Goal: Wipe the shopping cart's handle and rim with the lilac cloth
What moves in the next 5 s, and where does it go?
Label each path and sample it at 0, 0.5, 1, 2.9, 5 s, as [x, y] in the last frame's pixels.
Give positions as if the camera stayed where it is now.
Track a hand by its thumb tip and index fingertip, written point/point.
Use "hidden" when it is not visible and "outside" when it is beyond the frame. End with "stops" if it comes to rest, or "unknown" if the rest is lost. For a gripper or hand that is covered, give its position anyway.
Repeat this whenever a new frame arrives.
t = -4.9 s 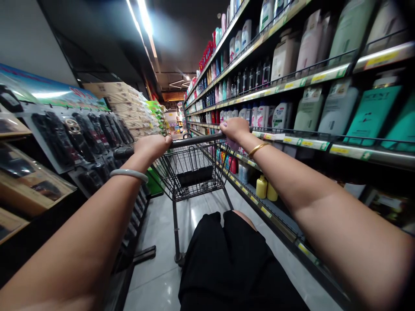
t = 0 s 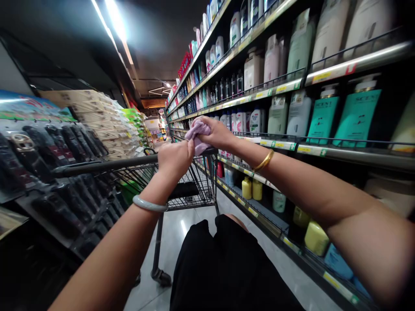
black wire shopping cart: [182, 180] [175, 183] [167, 179] [175, 183] [172, 165]
lilac cloth: [197, 135] [203, 144] [188, 161] [180, 184] [173, 187]
left hand: [193, 138]/[187, 147] [173, 146]/[169, 159] [148, 153]/[149, 163] unknown
right hand: [201, 135]/[192, 126] [203, 148]/[199, 137] [191, 168]/[188, 153] [183, 190]/[182, 177] [172, 191]/[170, 185]

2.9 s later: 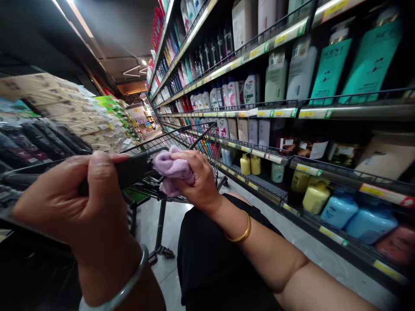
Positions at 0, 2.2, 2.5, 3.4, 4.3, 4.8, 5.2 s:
black wire shopping cart: [165, 168] [161, 150] [167, 154] [164, 151] [165, 156] [167, 158] [169, 157]
lilac cloth: [172, 169] [168, 174] [180, 178] [177, 148] [176, 152] [187, 143] [184, 144]
right hand: [177, 176]/[172, 161] [168, 178]/[164, 173] [181, 180]/[177, 175] [179, 150]/[174, 145] [181, 153]/[173, 148] [191, 145]/[186, 138] [187, 145]/[183, 139]

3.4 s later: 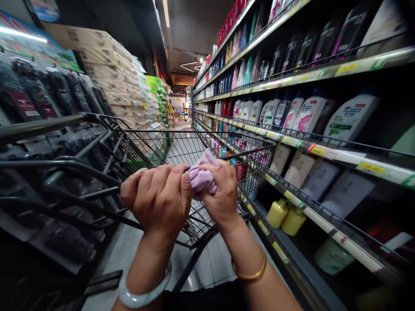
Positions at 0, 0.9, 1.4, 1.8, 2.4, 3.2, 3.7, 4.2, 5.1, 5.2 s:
black wire shopping cart: [178, 177] [177, 182] [179, 186] [184, 185] [187, 188] [197, 187] [201, 185] [206, 183] stops
lilac cloth: [203, 175] [198, 178] [221, 168] [217, 170] [239, 167] [228, 176] [249, 170] [259, 171] [272, 172] [288, 172]
left hand: [187, 176]/[187, 169] [156, 167]/[157, 168] [194, 170]/[196, 161] [189, 170]/[191, 163] [191, 173]/[196, 162] [192, 166]/[192, 171] [212, 169]/[213, 167] [220, 171]/[221, 163] [220, 174]/[223, 162] [220, 175]/[222, 162]
right hand: [205, 180]/[200, 168] [205, 182]/[197, 170] [225, 174]/[223, 160] [220, 172]/[218, 160] [240, 170]/[242, 158] [230, 180]/[229, 168] [252, 176]/[253, 164] [260, 177]/[262, 166] [272, 178]/[275, 167] [285, 178]/[292, 167]

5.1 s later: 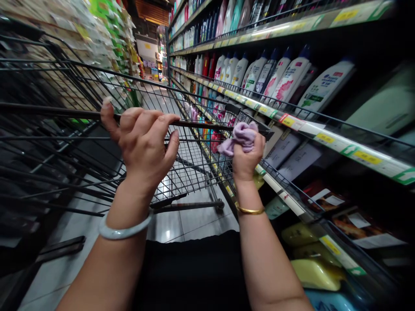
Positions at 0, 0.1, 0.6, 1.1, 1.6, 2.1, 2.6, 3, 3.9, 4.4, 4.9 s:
black wire shopping cart: [159, 143] [157, 142] [151, 141] [148, 144] [142, 145] [135, 146] [136, 144] [128, 145] [123, 146] [124, 147] [126, 146]
lilac cloth: [240, 138] [256, 140] [240, 143] [226, 142] [194, 147] [172, 153] [148, 162] [140, 159] [129, 178] [134, 194] [144, 186]
left hand: [178, 134]/[182, 119] [178, 135]/[182, 119] [179, 137]/[185, 116] [145, 128]/[151, 114] [134, 127]/[129, 111] [134, 130]/[128, 113] [132, 132]/[127, 112] [121, 128]/[125, 109] [95, 121]/[97, 112] [99, 120]/[97, 112] [104, 116]/[106, 105]
right hand: [240, 145]/[244, 133] [252, 146]/[260, 135] [238, 148]/[241, 140] [222, 148]/[225, 137] [190, 152]/[191, 141] [170, 156]/[170, 146] [135, 175]/[135, 168] [132, 171]/[128, 163] [99, 202]/[99, 197] [128, 203]/[129, 198] [139, 194]/[140, 188]

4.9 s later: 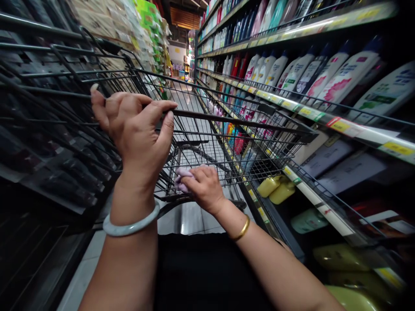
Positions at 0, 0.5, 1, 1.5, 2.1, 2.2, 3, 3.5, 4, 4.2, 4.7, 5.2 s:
black wire shopping cart: [185, 141] [191, 141] [197, 140] [201, 136] [200, 134] [201, 134] [200, 137] [199, 136] [205, 137] [205, 137] [203, 136] [203, 134]
lilac cloth: [185, 178] [186, 178] [208, 180] [209, 169] [222, 159] [220, 161] [231, 157] [218, 161] [240, 156] [238, 158] [228, 163] [225, 163]
left hand: [174, 114]/[175, 104] [169, 106]/[167, 105] [174, 105]/[168, 116] [184, 116]/[184, 123] [185, 113]/[182, 123] [187, 112]/[183, 124] [180, 109]/[173, 123] [197, 109]/[195, 115] [217, 116]/[214, 120] [215, 117]/[212, 120] [208, 114]/[205, 119] [231, 128]/[225, 121]
right hand: [182, 185]/[182, 180] [183, 186]/[182, 182] [207, 185]/[205, 180] [208, 175]/[207, 169] [220, 164]/[219, 158] [218, 166]/[217, 160] [232, 161]/[230, 153] [219, 164]/[218, 159] [236, 159]/[237, 151] [237, 159]/[236, 154] [228, 166]/[228, 161] [223, 167]/[225, 162]

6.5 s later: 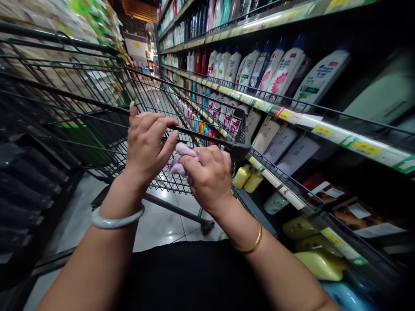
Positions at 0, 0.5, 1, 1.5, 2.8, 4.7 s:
black wire shopping cart: [146, 128] [148, 123] [144, 124] [143, 125] [138, 132] hidden
lilac cloth: [183, 161] [168, 170] [184, 178] [170, 190] [191, 163] [157, 181]
left hand: [175, 132]/[178, 126] [140, 120]/[158, 127] [189, 143]/[186, 149] [167, 130]/[155, 151] [154, 137]/[144, 153] unknown
right hand: [177, 166]/[180, 162] [162, 186]/[167, 185] [154, 199]/[157, 195] [153, 212]/[156, 209] [190, 166]/[187, 158] [163, 186]/[157, 178]

